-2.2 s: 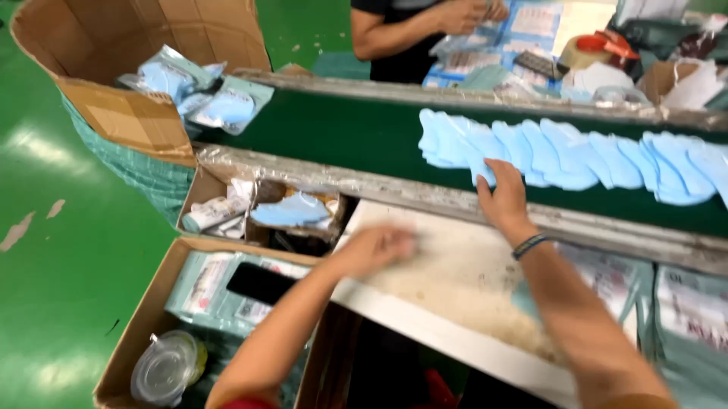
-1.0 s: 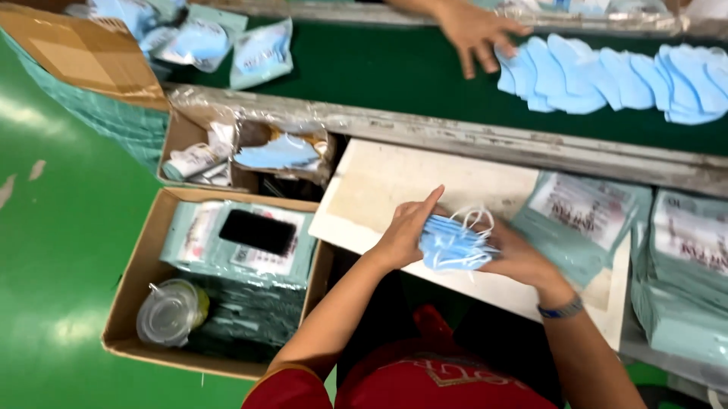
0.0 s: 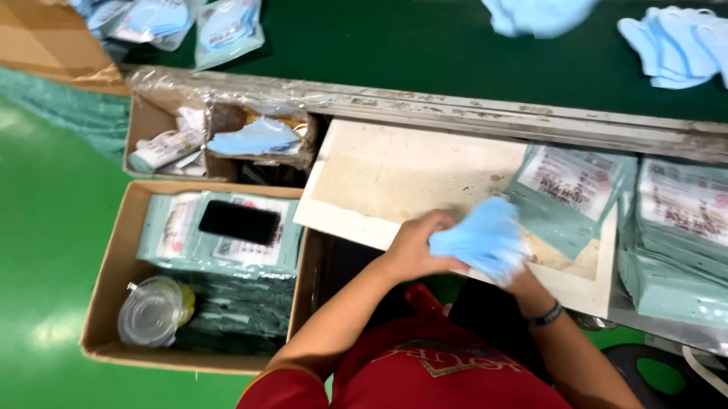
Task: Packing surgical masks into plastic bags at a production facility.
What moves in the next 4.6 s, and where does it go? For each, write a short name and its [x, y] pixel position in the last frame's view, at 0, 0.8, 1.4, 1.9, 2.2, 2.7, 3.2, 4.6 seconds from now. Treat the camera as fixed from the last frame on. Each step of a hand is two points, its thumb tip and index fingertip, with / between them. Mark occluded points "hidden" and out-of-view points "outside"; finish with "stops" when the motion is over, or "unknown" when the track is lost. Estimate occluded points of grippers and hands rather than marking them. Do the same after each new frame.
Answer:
stack of blue masks: [483, 239] [504, 291] [502, 293] [480, 219] [490, 233] [502, 300] [493, 287] hidden
printed plastic bag: [563, 193] [553, 193] [541, 194] [536, 213] [485, 237] [500, 287] [493, 276] hidden
stack of blue masks: [676, 48] [676, 48] [676, 48] [676, 48] [676, 48] [676, 48] [676, 48] [514, 84]
left hand: [461, 260]/[448, 223] [491, 287]/[495, 261] [496, 285]/[510, 261] [479, 225]/[479, 216] [471, 247]/[487, 243] [484, 259]/[478, 232] [461, 247]/[462, 245] [497, 111]/[493, 64]
right hand: [460, 255]/[459, 232] [532, 236]/[536, 236] [533, 213]/[521, 200] [487, 229]/[491, 205] [460, 276]/[456, 246] [501, 261]/[498, 257] [522, 245]/[526, 237] [539, 101]/[529, 80]

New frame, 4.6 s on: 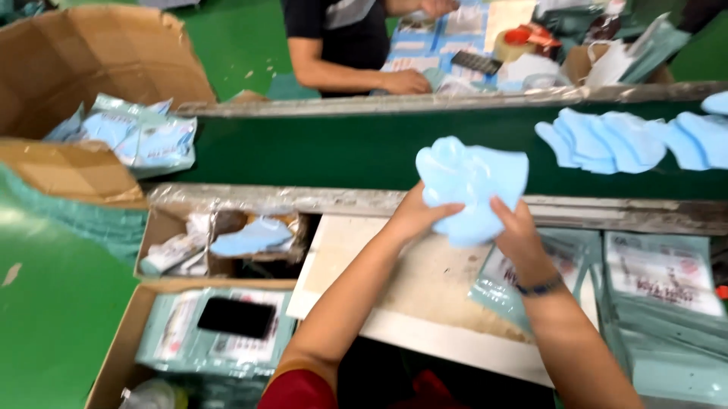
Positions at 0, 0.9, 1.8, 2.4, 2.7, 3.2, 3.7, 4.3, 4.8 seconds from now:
stack of blue masks: [471, 187] [439, 312] [417, 399] [489, 379] [489, 372] [463, 297] [479, 331] [474, 407] [484, 392]
printed plastic bag: [526, 278] [526, 278] [526, 278] [517, 278] [523, 282] [505, 295] [468, 340] [470, 407] [474, 399]
left hand: [460, 209]/[453, 172] [426, 329]/[429, 301] [432, 356]/[432, 334] [490, 378]/[496, 357] [487, 368]/[493, 355] [453, 301]/[454, 297] [465, 360]/[479, 354] [468, 393]/[464, 357] [474, 390]/[458, 384]
right hand: [495, 199]/[486, 182] [436, 331]/[441, 289] [492, 328]/[488, 309] [519, 302]/[523, 293] [503, 293]/[493, 289] [456, 319]/[459, 286] [438, 408]/[419, 380] [490, 376]/[486, 363] unknown

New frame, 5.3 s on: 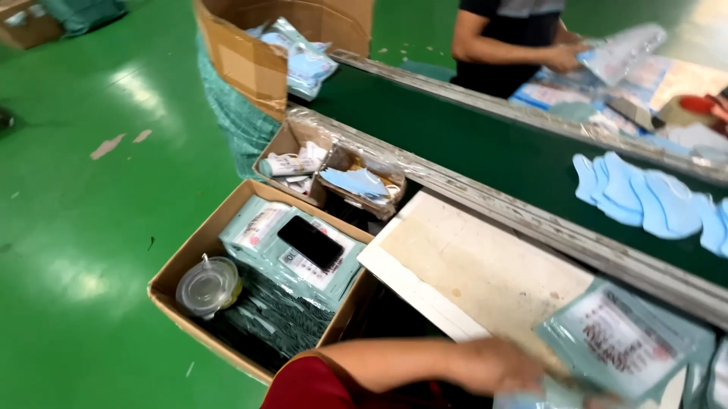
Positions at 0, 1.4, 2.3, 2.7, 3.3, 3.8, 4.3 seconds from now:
stack of blue masks: [635, 195] [678, 202] [517, 304] [520, 316] [538, 356] [555, 405] [559, 405]
printed plastic bag: [614, 341] [614, 341] [614, 341] [614, 341] [614, 341] [624, 329] [612, 337]
left hand: [529, 382]/[528, 377] [663, 217]/[630, 185] [498, 331]/[504, 281] [500, 353]/[506, 296] [499, 367]/[512, 333] outside/[570, 373] [540, 403]/[558, 389]
right hand: [653, 383]/[644, 382] [687, 229]/[720, 226] [507, 345]/[528, 307] [508, 352]/[531, 325] [549, 371]/[547, 344] [589, 367]/[594, 363] [599, 348]/[583, 336]

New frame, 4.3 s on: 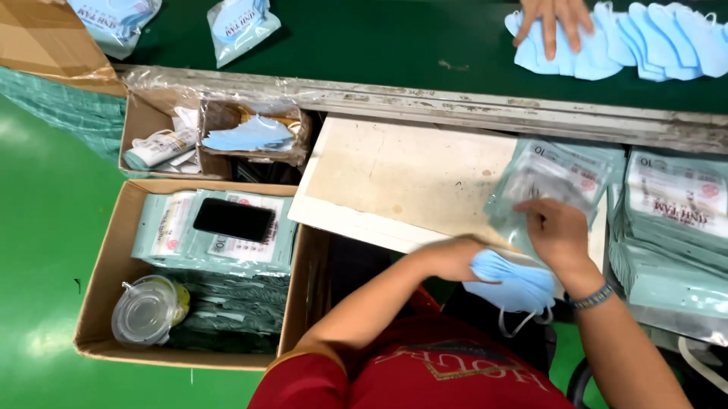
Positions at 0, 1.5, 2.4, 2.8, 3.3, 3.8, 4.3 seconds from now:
stack of blue masks: [512, 283] [495, 301] hidden hidden hidden hidden hidden
printed plastic bag: [543, 195] [494, 286] hidden hidden hidden hidden hidden
stack of blue masks: [665, 42] [665, 42] [665, 42] [665, 42] [708, 7] outside [532, 75]
left hand: [497, 283]/[509, 262] [484, 273]/[476, 268] [354, 153]/[348, 140] [387, 201]/[377, 182] [389, 209]/[386, 195] [510, 46]/[460, 38] [455, 157]/[456, 124]
right hand: [533, 213]/[518, 207] [502, 268]/[509, 259] [578, 250]/[570, 252] [545, 267]/[533, 259] [664, 54]/[698, 51] [511, 67]/[521, 56] [501, 167]/[493, 129]

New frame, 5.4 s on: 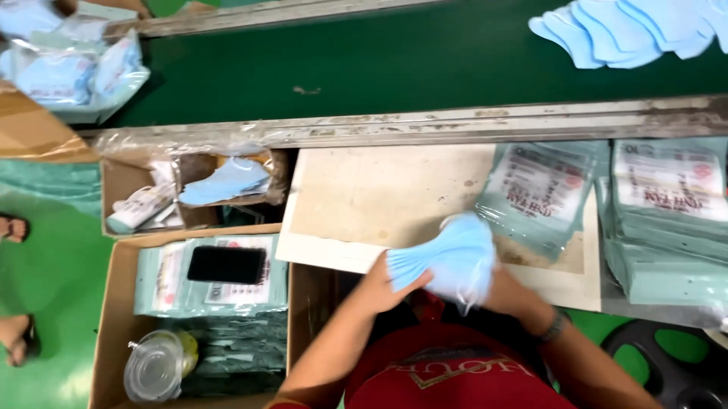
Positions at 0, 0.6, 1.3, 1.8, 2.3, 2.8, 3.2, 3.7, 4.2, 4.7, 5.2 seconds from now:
stack of blue masks: [450, 264] [501, 300] [450, 257] [469, 241] [482, 306] [460, 308] [427, 278] hidden hidden hidden hidden
printed plastic bag: [535, 193] [532, 198] [534, 249] [515, 241] [482, 308] [474, 300] [441, 263] hidden hidden hidden hidden
stack of blue masks: [605, 32] [605, 32] [605, 32] [605, 32] [605, 32] [605, 32] [605, 32] [605, 32] [605, 32] outside [469, 175]
left hand: [422, 279]/[424, 253] [489, 303]/[489, 278] [445, 256]/[453, 240] [463, 256]/[466, 245] [484, 321]/[485, 317] [465, 288]/[462, 274] [397, 230]/[401, 229] [377, 236]/[371, 225] [406, 93]/[383, 85] [493, 36]/[457, 20] [432, 177]/[418, 140]
right hand: [464, 265]/[463, 251] [527, 233]/[534, 235] [502, 240]/[492, 225] [459, 269]/[466, 233] [475, 305]/[472, 269] [483, 284]/[491, 279] [557, 253]/[550, 253] [586, 73]/[614, 53] [501, 70]/[536, 42] [489, 81]/[511, 58] [486, 154]/[474, 119]

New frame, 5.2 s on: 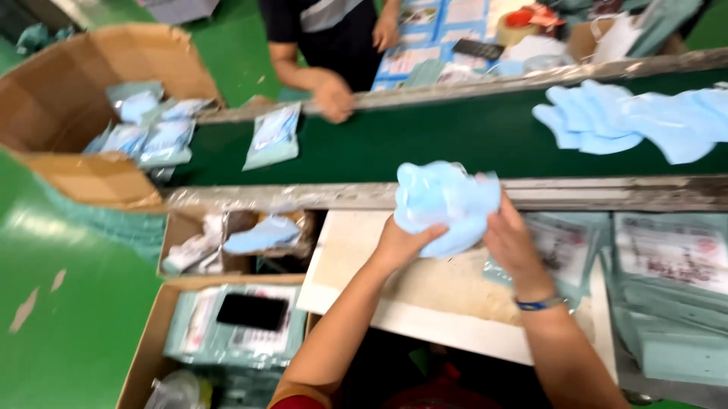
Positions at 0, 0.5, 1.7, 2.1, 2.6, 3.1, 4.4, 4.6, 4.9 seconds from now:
stack of blue masks: [446, 206] [418, 295] [465, 308] [416, 359] [515, 368] [516, 373] stops
printed plastic bag: [548, 256] [548, 256] [548, 256] [548, 256] [535, 255] [533, 257] stops
left hand: [443, 229]/[432, 197] [430, 301]/[423, 265] [446, 334]/[441, 285] [425, 349]/[434, 324] [505, 376]/[520, 339] [504, 378]/[510, 349] [503, 382]/[505, 352] [503, 381]/[505, 355] [505, 382]/[513, 358]
right hand: [490, 212]/[481, 183] [446, 302]/[442, 259] [470, 321]/[463, 296] [514, 301]/[511, 286] [530, 306]/[534, 303] [543, 309]/[547, 306] [531, 312]/[531, 307] [527, 308]/[530, 302] [527, 298]/[516, 279]

